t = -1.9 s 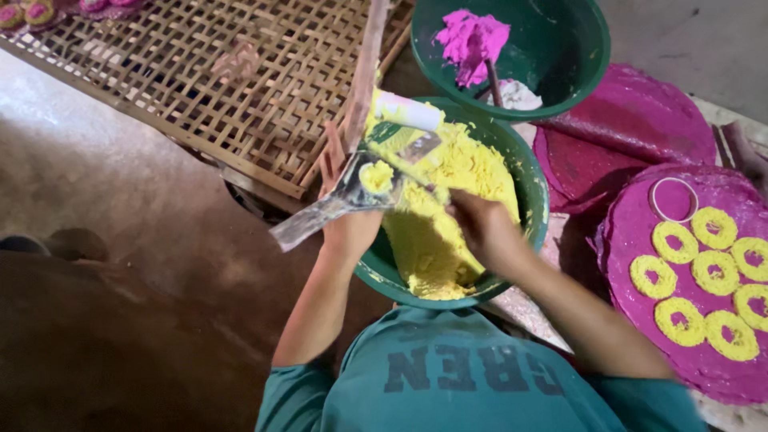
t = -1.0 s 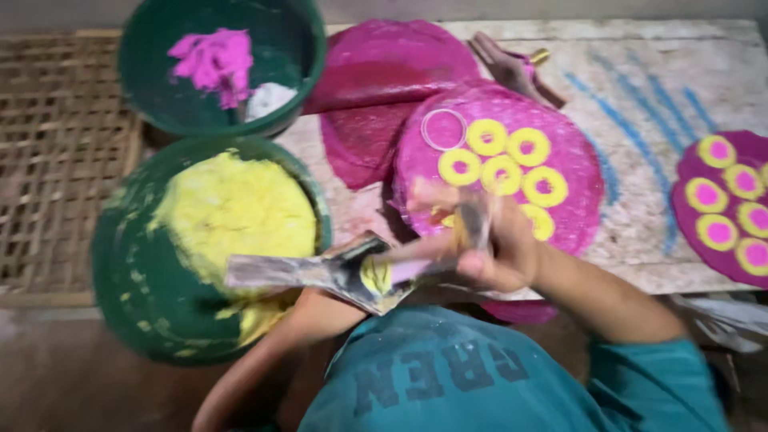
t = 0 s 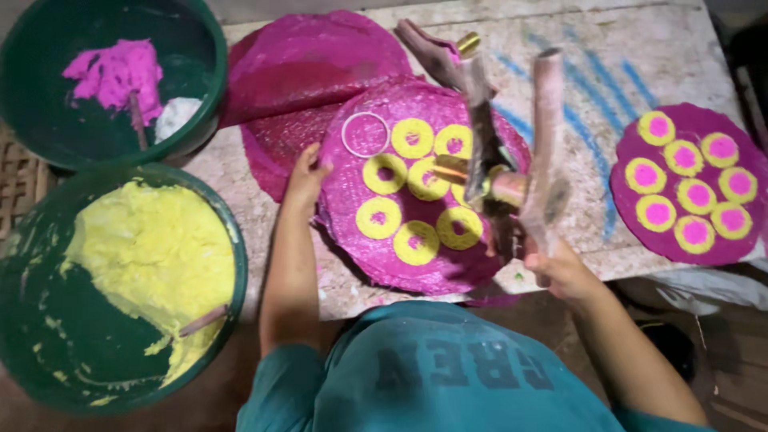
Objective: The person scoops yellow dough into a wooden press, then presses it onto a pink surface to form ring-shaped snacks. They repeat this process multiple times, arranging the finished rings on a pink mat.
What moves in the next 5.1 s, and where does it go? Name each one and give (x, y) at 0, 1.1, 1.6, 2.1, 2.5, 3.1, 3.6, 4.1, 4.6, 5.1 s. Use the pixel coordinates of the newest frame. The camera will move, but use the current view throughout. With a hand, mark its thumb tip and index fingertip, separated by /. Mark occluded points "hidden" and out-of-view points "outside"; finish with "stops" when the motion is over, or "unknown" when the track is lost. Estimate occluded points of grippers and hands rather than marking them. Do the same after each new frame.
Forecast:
wooden press with brass nozzle for yellow dough: (510, 186) (351, 158) (343, 161) (327, 157) (393, 148) (530, 157) (577, 117) (528, 85) (494, 102) (494, 102)
wooden press with brass nozzle for pink dough: (438, 54) (438, 54) (438, 54) (438, 54) (438, 54) (438, 54) (438, 54) (438, 54) (427, 13) (345, 138)
thin white plastic ring: (365, 134) (365, 134) (365, 134) (365, 134) (365, 134) (346, 218) (320, 285) (319, 271) (286, 257) (286, 257)
left hand: (329, 163)/(317, 142) (236, 126)/(248, 106) (236, 140)/(255, 123) (223, 112)/(237, 108) (304, 139)/(322, 117) (349, 250)/(319, 182) (333, 307)/(304, 258) (338, 281)/(299, 249) (322, 234)/(295, 204) (231, 88)/(256, 104)
right hand: (526, 255)/(505, 211) (411, 151)/(426, 197) (386, 162)/(411, 194) (371, 164)/(384, 182) (443, 157)/(459, 181) (573, 204)/(526, 188) (571, 154)/(595, 152) (497, 85)/(534, 56) (436, 49)/(454, 35) (389, 138)/(396, 170)

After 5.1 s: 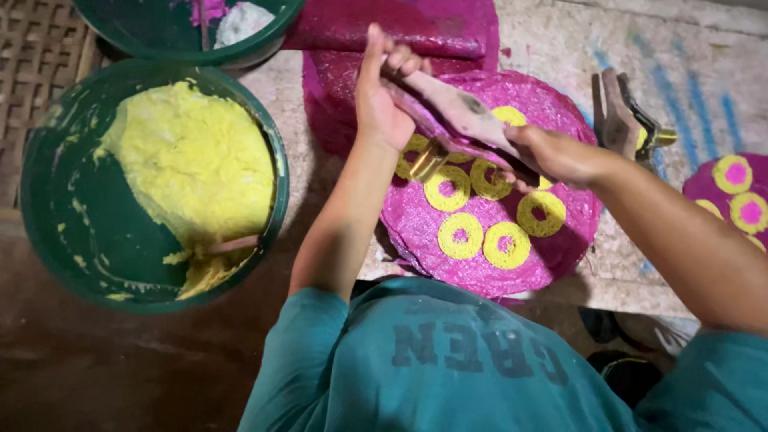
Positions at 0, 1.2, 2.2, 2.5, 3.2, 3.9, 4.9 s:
wooden press with brass nozzle for pink dough: (462, 122) (479, 145) (500, 123) (348, 320) outside outside outside
wooden spatula with pink dough: (203, 24) (203, 24) (203, 24) (203, 24) (203, 24) outside outside
left hand: (365, 34)/(384, 58) (409, 76)/(415, 97) (434, 209)/(413, 151) (369, 342)/(386, 345) outside outside outside
right hand: (504, 133)/(496, 168) (507, 165)/(508, 166) (524, 161)/(511, 162) (416, 332)/(419, 273) (80, 366)/(127, 315) outside outside

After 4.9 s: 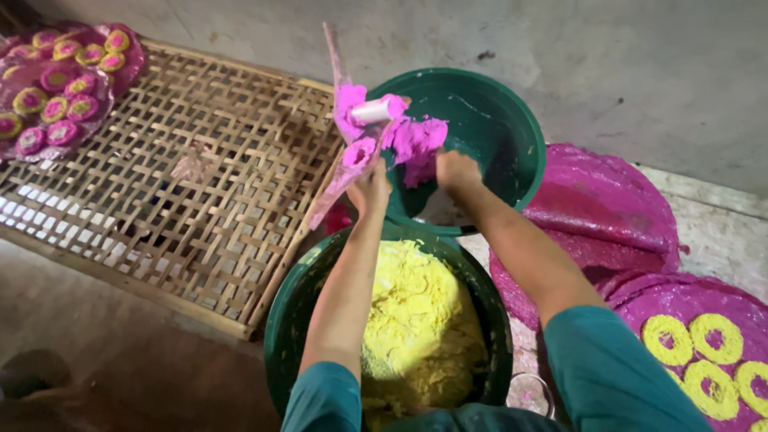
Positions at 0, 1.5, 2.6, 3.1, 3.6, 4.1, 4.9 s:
wooden press with brass nozzle for pink dough: (356, 142) (378, 173) (379, 315) (367, 321) (364, 320) (339, 319) (282, 304)
wooden spatula with pink dough: (437, 156) (527, 160) (461, 315) (461, 317) (463, 331) (457, 309) (385, 348)
left hand: (379, 157)/(383, 168) (397, 186)/(368, 171) (396, 338)/(387, 302) (379, 349)/(361, 312) (372, 339)/(359, 302) (331, 320)/(319, 287) (314, 291)/(295, 278)
right hand: (439, 162)/(440, 163) (557, 191)/(533, 159) (497, 347)/(456, 326) (480, 369)/(437, 337) (438, 380)/(403, 342) (505, 352)/(471, 319) (399, 372)/(371, 339)

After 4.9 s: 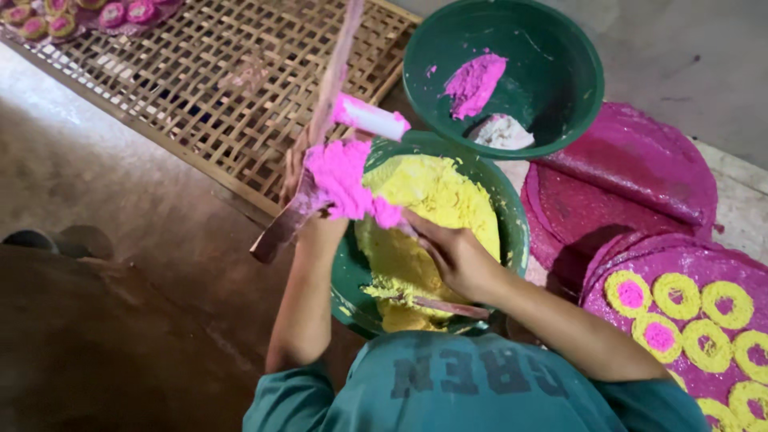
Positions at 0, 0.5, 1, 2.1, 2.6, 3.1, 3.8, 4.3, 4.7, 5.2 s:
wooden press with brass nozzle for pink dough: (326, 162) (342, 148) (342, 167) (483, 241) (564, 362) outside outside (715, 369) (713, 322) (699, 316)
wooden spatula with pink dough: (408, 228) (421, 209) (496, 102) (508, 134) stops
round pink mat with dough rings: (690, 336) (690, 336) (690, 336) (690, 336) (690, 336) outside (643, 307) (711, 317) stops
left hand: (357, 158)/(342, 140) (347, 141)/(328, 115) (340, 212)/(346, 188) (465, 294)/(485, 255) (569, 375)/(583, 355) (616, 353)/(616, 300) (535, 280)/(534, 247) (645, 266)/(712, 253) (632, 235)/(658, 228) (629, 223)/(655, 229)
right hand: (420, 238)/(402, 201) (441, 228)/(426, 195) (531, 125)/(511, 96) (624, 182)/(599, 69) (607, 406)/(644, 364) outside outside outside/(678, 415) (759, 356)/(706, 390) (737, 353)/(700, 371)

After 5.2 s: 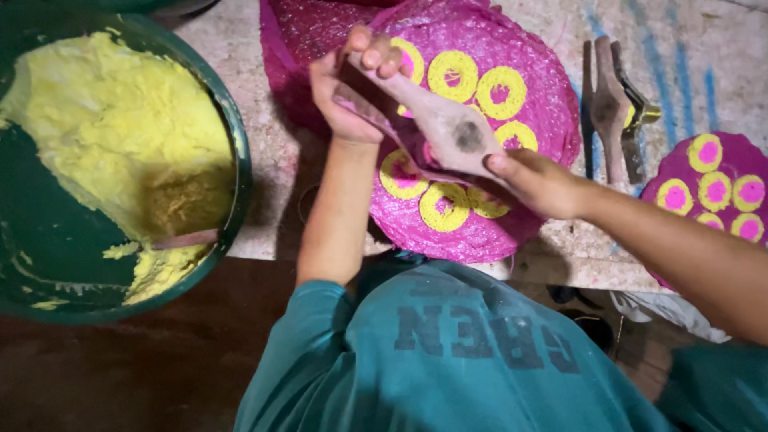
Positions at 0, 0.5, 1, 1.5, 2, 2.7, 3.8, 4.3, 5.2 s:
wooden press with brass nozzle for pink dough: (450, 138) (499, 170) (487, 174) (536, 168) (536, 151) (500, 108) (554, 118) (522, 95) (478, 74)
left hand: (328, 50)/(356, 47) (402, 86)/(430, 73) (400, 77)/(430, 77) (468, 66)/(488, 75) (472, 35)/(495, 45) outside/(451, 6) outside/(522, 4) outside outside
right hand: (495, 161)/(484, 185) (548, 196)/(523, 230) (536, 200)/(511, 222) (580, 199)/(560, 226) (593, 181)/(547, 209) (546, 133)/(529, 158) (603, 137)/(567, 162) (571, 115)/(555, 119) (523, 91)/(514, 100)

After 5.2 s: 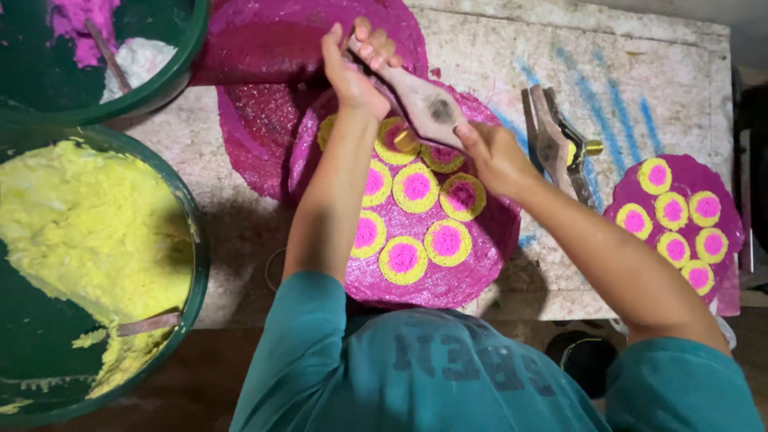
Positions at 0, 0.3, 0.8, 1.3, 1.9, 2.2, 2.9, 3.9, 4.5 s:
wooden press with brass nozzle for yellow dough: (558, 146) (558, 146) (558, 146) (558, 146) (558, 146) (558, 146) (558, 146) (558, 146) (661, 181)
wooden press with brass nozzle for pink dough: (426, 110) (393, 105) (480, 49) (479, 63) stops
thin white plastic ring: (282, 270) (282, 270) (282, 270) (282, 270) (282, 270) (282, 270) (282, 270) (282, 270) (310, 248)
round pink mat with dough rings: (408, 192) (408, 192) (408, 192) (408, 192) (416, 197) (420, 209) (672, 159) (660, 151) (660, 151)
left hand: (336, 20)/(358, 39) (274, 4)/(335, 23) (272, 235)/(270, 225) (312, 235)/(299, 219) (315, 185)/(310, 153) (330, 189)/(347, 164) (650, 112)/(687, 81) (410, 257)/(397, 239) (295, 262)/(287, 260)
right hand: (460, 124)/(458, 132) (432, 125)/(420, 139) (498, 74)/(523, 62) (498, 157)/(502, 147) (500, 186)/(507, 183) (518, 190)/(520, 188) outside (595, 195)/(644, 148) (605, 180)/(620, 157)

